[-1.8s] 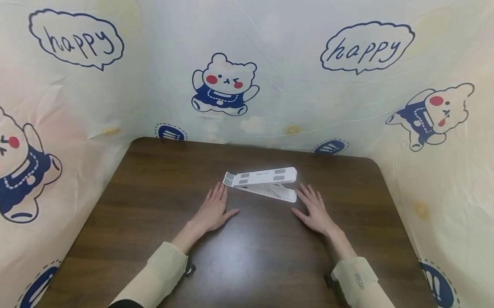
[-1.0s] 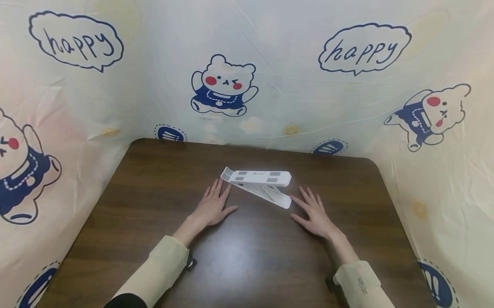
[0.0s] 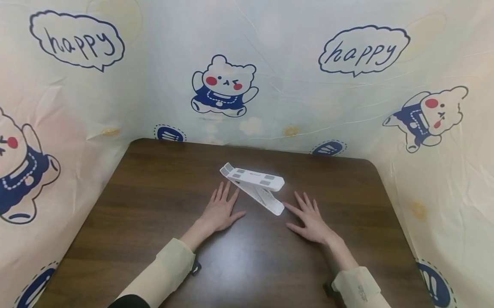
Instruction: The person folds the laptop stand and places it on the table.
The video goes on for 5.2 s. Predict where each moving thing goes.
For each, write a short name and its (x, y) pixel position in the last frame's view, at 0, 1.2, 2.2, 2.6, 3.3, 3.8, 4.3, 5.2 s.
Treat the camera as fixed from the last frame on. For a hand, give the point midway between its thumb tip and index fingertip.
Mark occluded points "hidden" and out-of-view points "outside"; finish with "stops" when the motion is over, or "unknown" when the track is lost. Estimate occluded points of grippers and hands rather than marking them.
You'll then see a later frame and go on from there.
left hand: (234, 200) (242, 207) unknown
right hand: (276, 214) (268, 214) (261, 217) unknown

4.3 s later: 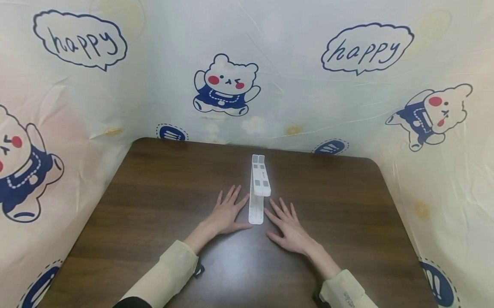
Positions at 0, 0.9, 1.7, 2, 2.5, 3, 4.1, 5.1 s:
left hand: (243, 211) (241, 211) (244, 189) (247, 188) (249, 186) (249, 185) (251, 176) (254, 164)
right hand: (258, 222) (259, 220) (267, 193) (264, 189) (261, 188) (261, 186) (262, 176) (266, 163)

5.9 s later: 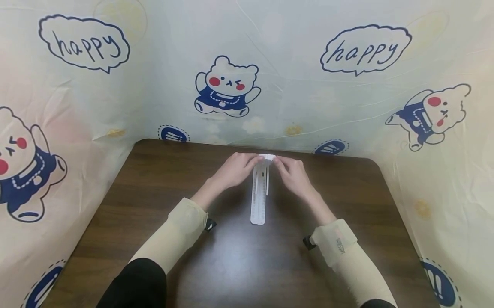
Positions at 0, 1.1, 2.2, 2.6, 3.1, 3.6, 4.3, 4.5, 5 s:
left hand: (256, 159) (257, 142) (251, 175) (252, 182) (251, 179) (250, 171) (249, 164) (249, 162) (248, 152)
right hand: (266, 158) (267, 145) (262, 179) (261, 182) (259, 180) (258, 171) (260, 164) (264, 164) (269, 151)

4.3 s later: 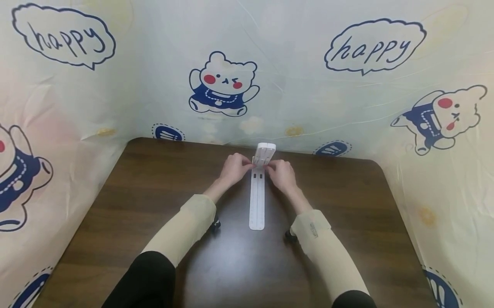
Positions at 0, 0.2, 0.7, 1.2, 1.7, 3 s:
white folding laptop stand: (259, 181) (259, 181) (258, 181) (257, 181) (257, 184) (257, 192)
left hand: (247, 165) (246, 164) (245, 154) (250, 148) (251, 161) (244, 205)
right hand: (258, 165) (262, 166) (268, 153) (264, 151) (264, 166) (253, 211)

